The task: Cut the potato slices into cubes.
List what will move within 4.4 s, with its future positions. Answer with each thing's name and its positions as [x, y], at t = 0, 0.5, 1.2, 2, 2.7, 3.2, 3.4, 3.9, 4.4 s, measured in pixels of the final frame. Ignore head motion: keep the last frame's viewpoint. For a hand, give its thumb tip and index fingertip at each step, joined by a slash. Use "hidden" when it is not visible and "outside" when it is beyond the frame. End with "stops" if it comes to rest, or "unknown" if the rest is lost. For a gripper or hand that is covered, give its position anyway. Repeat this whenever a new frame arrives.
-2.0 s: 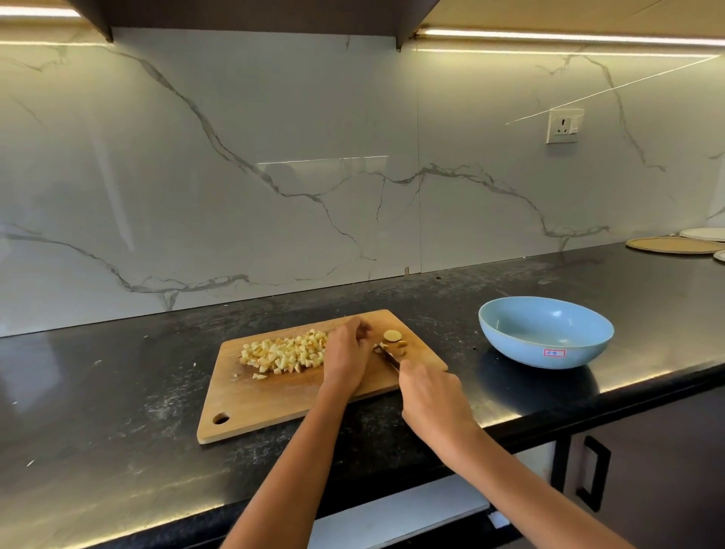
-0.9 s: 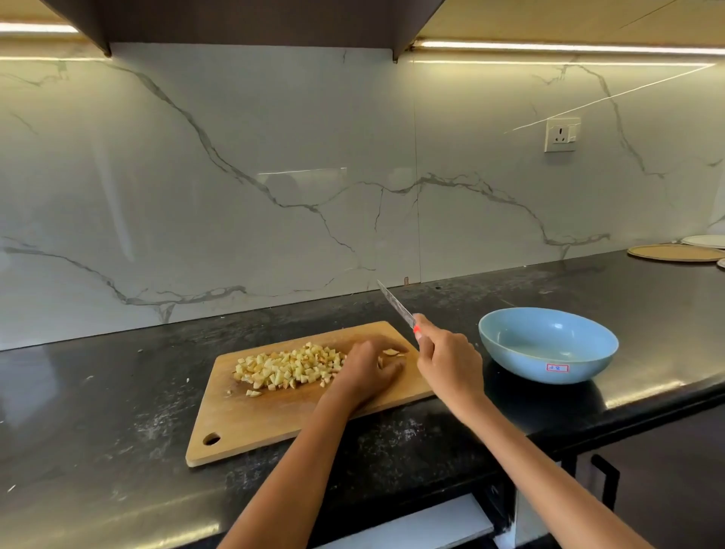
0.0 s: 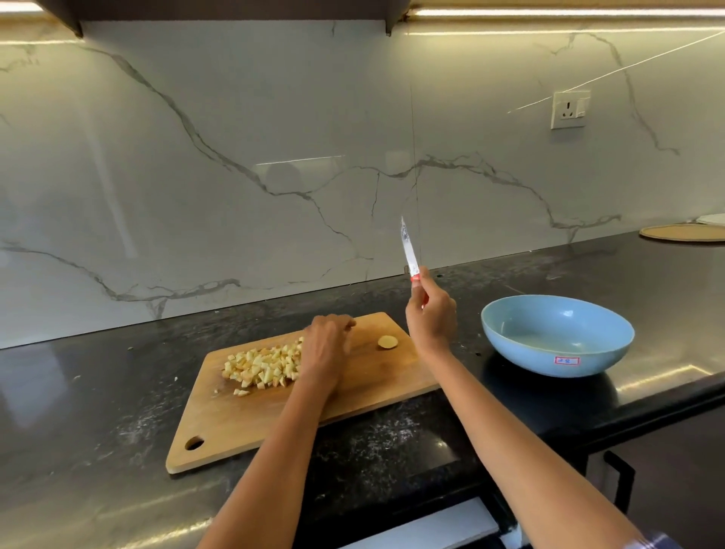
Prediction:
small knife with red handle: [412, 263] [407, 262] [398, 319] [398, 357] [402, 370] [409, 375] [405, 367] [395, 367] [386, 365]
round potato slice: [387, 342] [379, 338] [384, 357] [385, 359] [383, 359] [379, 360] [379, 359] [378, 357] [375, 355]
left hand: [346, 324]/[351, 312] [381, 333]/[384, 326] [384, 358]/[382, 338] [391, 365]/[384, 348] [389, 363]/[381, 352] [381, 366]/[375, 350] [383, 367]/[377, 351] [380, 364]/[376, 351] [379, 361]/[374, 353]
right hand: [420, 278]/[415, 269] [413, 279]/[413, 267] [412, 329]/[403, 312] [415, 365]/[407, 365] [413, 395]/[411, 387] [419, 394]/[418, 390] [417, 385]/[415, 379] [410, 382]/[407, 382] [396, 382]/[389, 378]

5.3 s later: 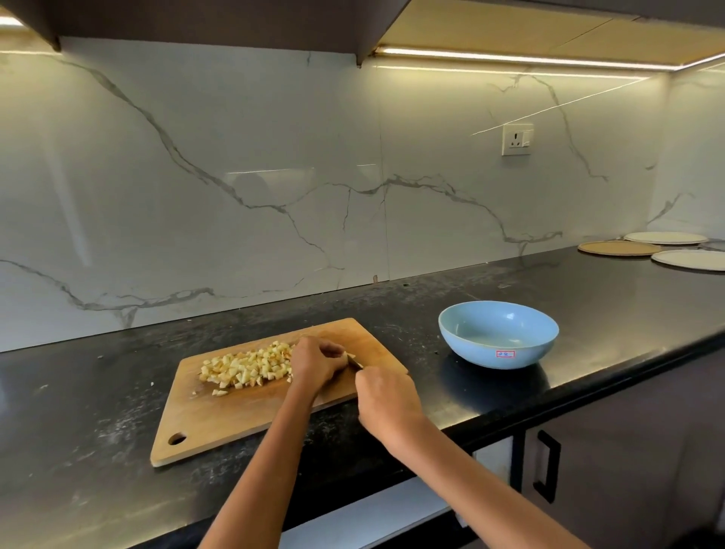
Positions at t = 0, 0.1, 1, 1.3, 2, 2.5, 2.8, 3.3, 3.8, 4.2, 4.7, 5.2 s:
small knife with red handle: [357, 364] [357, 366] [367, 361] [368, 364] [376, 347] [370, 328] [374, 333] [374, 334] [364, 362] [361, 364] [370, 356] [361, 361]
left hand: [346, 356]/[342, 351] [345, 358]/[343, 352] [346, 360]/[347, 341] [345, 362]/[359, 322] [353, 344]/[347, 337] [356, 354]/[358, 339] [363, 349]/[369, 340] [362, 358]/[360, 333] [353, 360]/[354, 348] [355, 360]/[355, 352] [353, 359]/[351, 355] [348, 359]/[350, 356]
right hand: [366, 382]/[361, 378] [370, 384]/[365, 376] [389, 367]/[386, 361] [385, 372]/[381, 366] [392, 350]/[389, 347] [382, 337]/[376, 323] [385, 339]/[379, 326] [383, 343]/[379, 327] [374, 373]/[370, 365] [371, 375]/[367, 364] [384, 361]/[376, 355] [374, 368]/[370, 371]

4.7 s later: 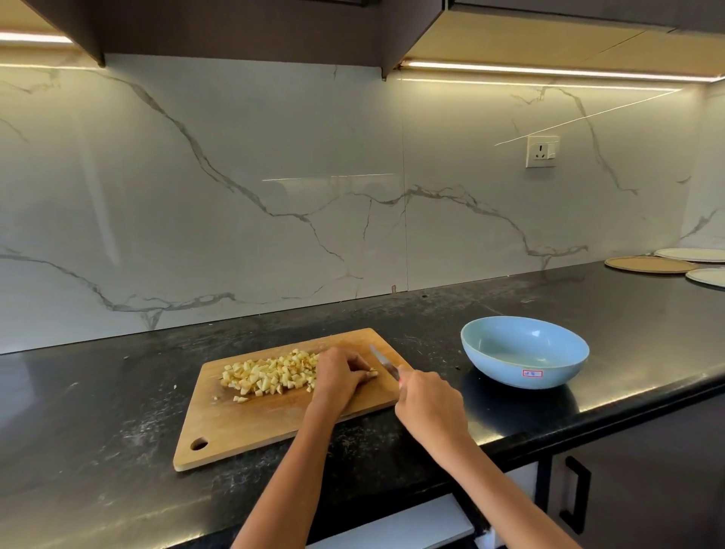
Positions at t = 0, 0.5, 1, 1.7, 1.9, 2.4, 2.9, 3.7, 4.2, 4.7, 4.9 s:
small knife with red handle: [391, 369] [382, 374] [379, 379] [377, 369] [377, 370] [368, 372] [376, 365] [376, 361] [386, 350] [388, 352] [385, 347]
left hand: [373, 371]/[371, 367] [368, 370]/[369, 367] [369, 371]/[369, 370] [366, 372]/[366, 363] [363, 370]/[364, 366] [362, 371]/[362, 368] [336, 358]/[348, 349] [345, 361]/[331, 312] [348, 364]/[349, 361] [330, 367]/[339, 362] [346, 358]/[345, 359]
right hand: [405, 375]/[396, 368] [394, 381]/[390, 384] [390, 393]/[385, 384] [388, 381]/[386, 380] [390, 381]/[385, 381] [381, 387]/[375, 383] [399, 381]/[385, 360] [399, 370]/[384, 348] [403, 359]/[395, 339] [406, 362]/[397, 344] [401, 355]/[394, 343]

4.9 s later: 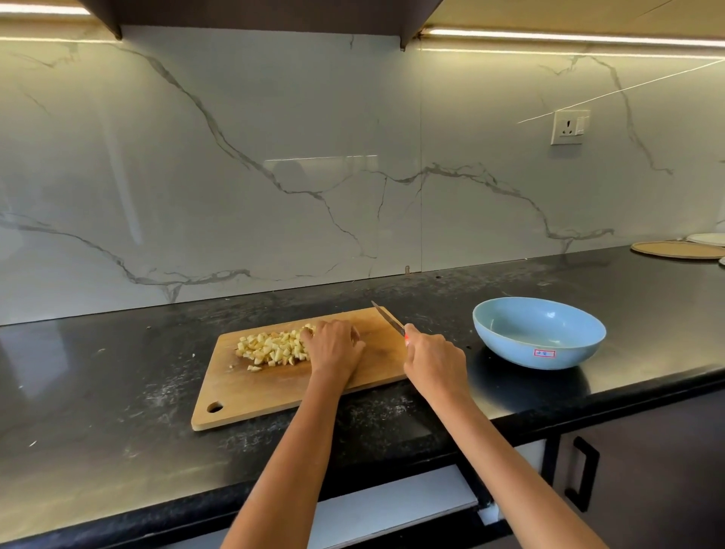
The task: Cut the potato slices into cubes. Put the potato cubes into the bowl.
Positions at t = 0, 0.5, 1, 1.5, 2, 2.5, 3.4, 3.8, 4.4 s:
small knife with red handle: [395, 324] [379, 328] [342, 325] [422, 325] [416, 309] [416, 309] hidden hidden hidden
wooden cutting board: [308, 363] [308, 363] [308, 363] [308, 363] [318, 358] [323, 353] [379, 315] [401, 344] [394, 362]
pile of potato cubes: [275, 348] [275, 348] [275, 348] [275, 348] [275, 348] [301, 332] [343, 277] [362, 294] [360, 332]
left hand: [357, 334]/[356, 335] [324, 322]/[338, 311] [266, 313]/[279, 304] [219, 347]/[223, 338] [224, 364]/[200, 386] [219, 330]/[210, 368] [274, 293]/[285, 312] [288, 307]/[296, 336] [286, 315]/[285, 346]
right hand: [411, 332]/[405, 320] [399, 337]/[390, 332] [361, 328]/[357, 334] [416, 332]/[428, 333] [406, 335]/[407, 329] [409, 326]/[412, 327] [370, 289]/[384, 279] [420, 286]/[420, 288] [504, 287]/[501, 298]

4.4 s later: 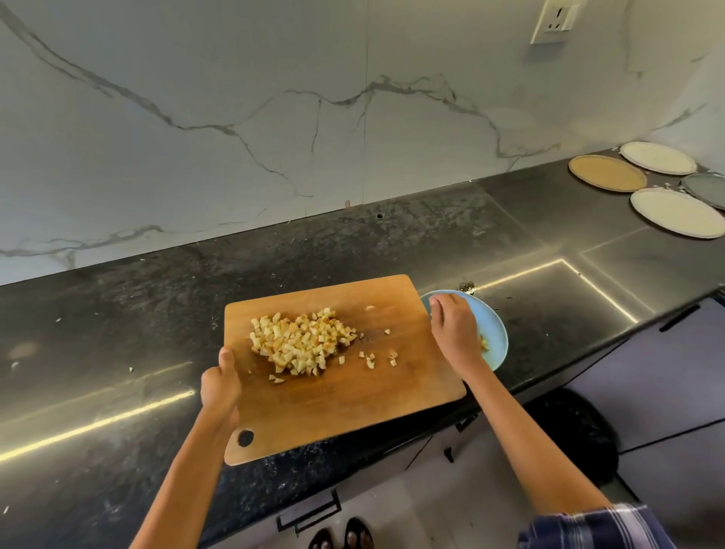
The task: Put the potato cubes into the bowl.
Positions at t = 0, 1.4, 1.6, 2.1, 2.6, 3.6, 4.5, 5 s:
pile of potato cubes: [301, 342] [298, 352] [299, 351] [299, 356] [278, 354] [297, 361] [298, 364] [297, 367]
left hand: [223, 349]/[228, 365] [217, 360]/[229, 379] [219, 357]/[226, 375] [217, 366]/[233, 383] [216, 364]/[238, 386] [214, 372]/[225, 388] stops
right hand: [437, 302]/[433, 308] [412, 305]/[413, 309] [347, 351]/[347, 344] [435, 302]/[430, 310] [289, 357]/[292, 354] [426, 308]/[421, 313] [401, 428]/[394, 419] [309, 374]/[318, 325]

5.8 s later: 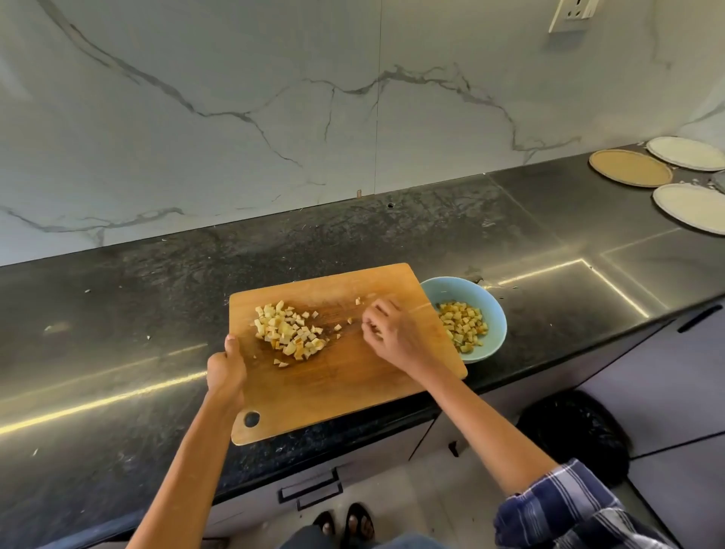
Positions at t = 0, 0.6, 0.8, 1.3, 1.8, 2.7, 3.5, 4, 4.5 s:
pile of potato cubes: [290, 331] [285, 332] [268, 336] [366, 325] [463, 322] stops
left hand: [228, 336]/[236, 352] [227, 335]/[241, 356] [226, 334]/[244, 356] [236, 335]/[245, 353] [236, 334]/[246, 353] [232, 341]/[243, 352] [234, 343]/[237, 353] [235, 346]/[239, 355] [236, 350]/[242, 360]
right hand: [365, 323]/[370, 327] [280, 305]/[278, 299] [257, 339]/[261, 328] [352, 329]/[357, 327] [393, 292]/[391, 297] [324, 319]/[322, 315] [339, 302]/[328, 298] [387, 304]/[377, 297] [361, 329]/[363, 339]

